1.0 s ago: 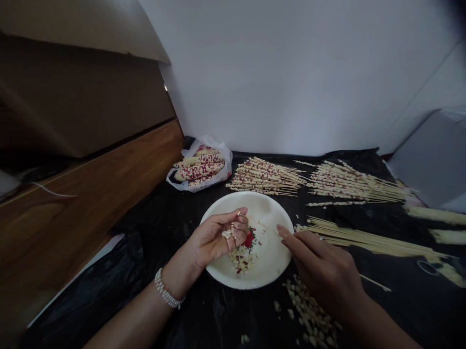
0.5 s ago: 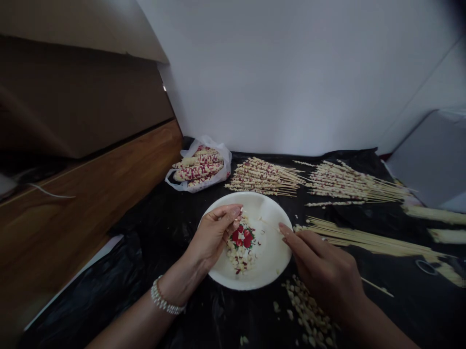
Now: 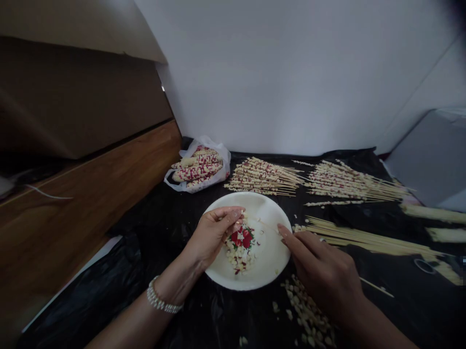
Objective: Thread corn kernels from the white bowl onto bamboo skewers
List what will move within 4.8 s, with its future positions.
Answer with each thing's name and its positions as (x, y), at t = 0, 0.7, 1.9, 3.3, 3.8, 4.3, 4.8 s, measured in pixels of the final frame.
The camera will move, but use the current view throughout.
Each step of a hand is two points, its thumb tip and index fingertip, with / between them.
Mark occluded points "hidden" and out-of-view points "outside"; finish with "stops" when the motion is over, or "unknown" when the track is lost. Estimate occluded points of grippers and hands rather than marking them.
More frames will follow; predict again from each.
handful of corn kernels: (229, 229) (240, 236) (230, 231) (229, 231) (238, 240) (233, 240) (228, 234)
left hand: (243, 212)/(244, 210) (251, 218)/(253, 221) (241, 213)/(242, 207) (238, 213)/(242, 207) (252, 224)/(256, 220) (249, 229)/(252, 215) (242, 217)/(240, 207)

